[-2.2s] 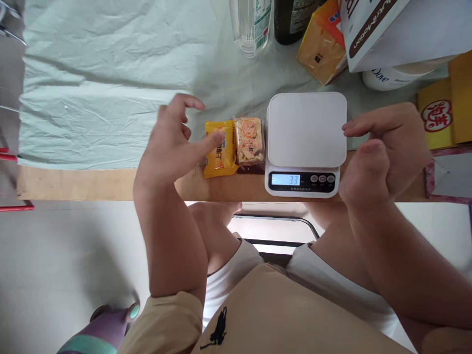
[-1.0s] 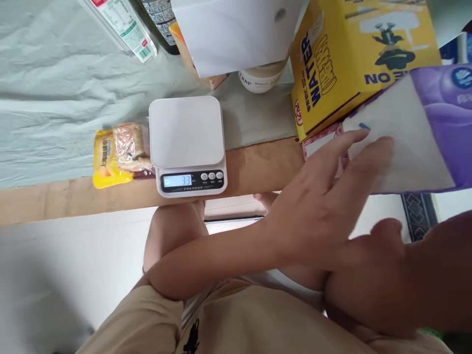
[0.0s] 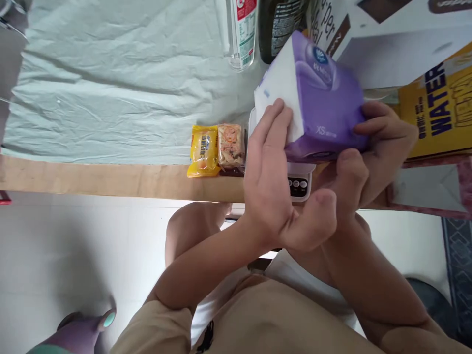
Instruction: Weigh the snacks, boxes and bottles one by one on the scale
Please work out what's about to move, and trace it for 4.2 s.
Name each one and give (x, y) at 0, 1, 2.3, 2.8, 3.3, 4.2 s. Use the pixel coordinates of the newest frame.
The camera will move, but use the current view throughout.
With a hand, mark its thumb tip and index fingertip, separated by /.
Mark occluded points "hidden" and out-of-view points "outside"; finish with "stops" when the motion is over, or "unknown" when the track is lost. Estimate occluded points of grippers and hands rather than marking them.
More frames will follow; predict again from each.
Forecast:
purple tissue pack: (310, 98) (304, 121) hidden hidden (162, 137) (149, 132)
left hand: (317, 179)/(299, 110) (251, 157)/(244, 100) unknown
right hand: (348, 155)/(345, 137) (377, 148)/(359, 138) (363, 143)/(345, 132) (345, 143)/(336, 133) (316, 144)/(321, 128) (329, 140)/(325, 128)

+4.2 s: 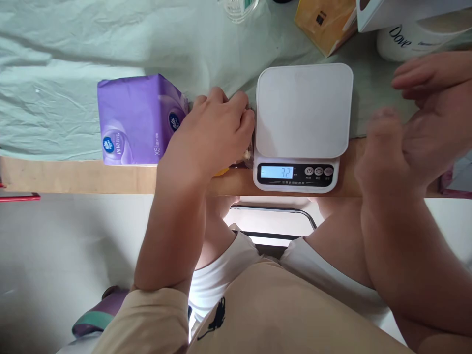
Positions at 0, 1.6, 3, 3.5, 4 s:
pink cartoon girl box: (459, 179) (459, 179) outside outside (371, 57)
left hand: (239, 122)/(244, 136) (279, 18)/(283, 64) outside unknown
right hand: (380, 107)/(374, 88) (417, 125)/(410, 102) unknown

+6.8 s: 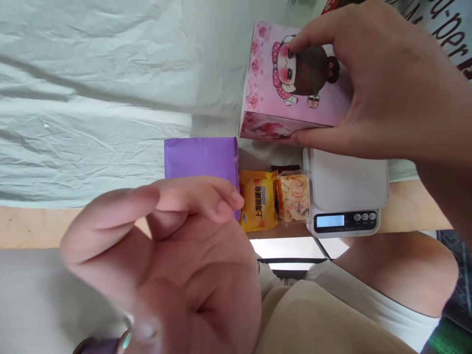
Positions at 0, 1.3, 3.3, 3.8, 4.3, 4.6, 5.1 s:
pink cartoon girl box: (295, 81) (276, 121) stops

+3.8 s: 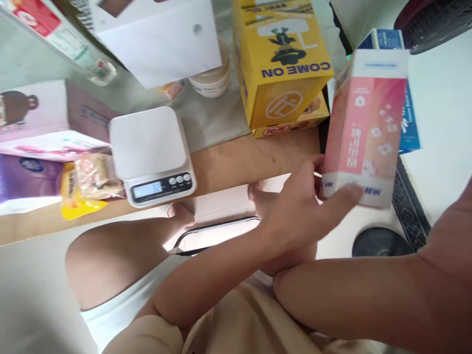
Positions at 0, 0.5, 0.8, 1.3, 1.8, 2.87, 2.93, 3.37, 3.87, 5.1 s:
pink toothpaste box: (369, 128) hidden outside outside (26, 141) outside outside outside (60, 144) outside
left hand: (367, 183)/(333, 163) (43, 219)/(83, 159) (120, 188)/(138, 168) (99, 194)/(100, 171) (88, 196)/(111, 159) outside outside outside/(37, 182) (130, 205)/(92, 157) outside

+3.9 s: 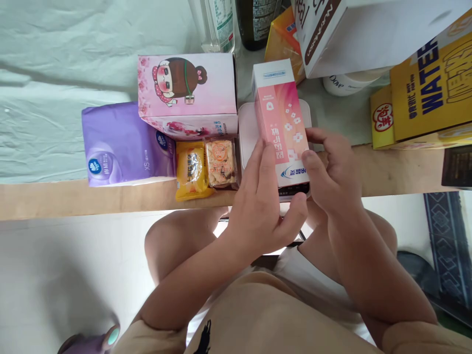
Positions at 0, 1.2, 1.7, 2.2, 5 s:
pink toothpaste box: (282, 123) outside (53, 186) (110, 191) (110, 191)
left hand: (304, 199)/(280, 141) outside unknown

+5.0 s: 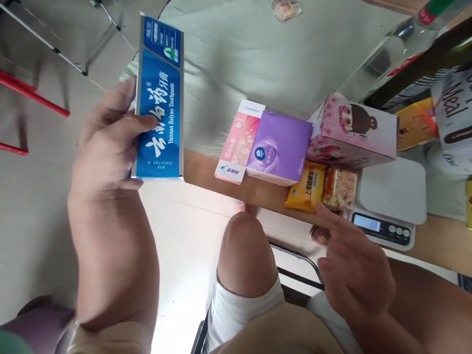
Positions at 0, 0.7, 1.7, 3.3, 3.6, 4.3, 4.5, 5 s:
green toothpaste box: hidden hidden hidden hidden outside (454, 184) (438, 181) (438, 181)
right hand: (311, 256)/(335, 234) (335, 266)/(349, 251) outside outside (461, 251)/(461, 213) outside/(457, 224) outside/(458, 226) (433, 229)/(443, 206)

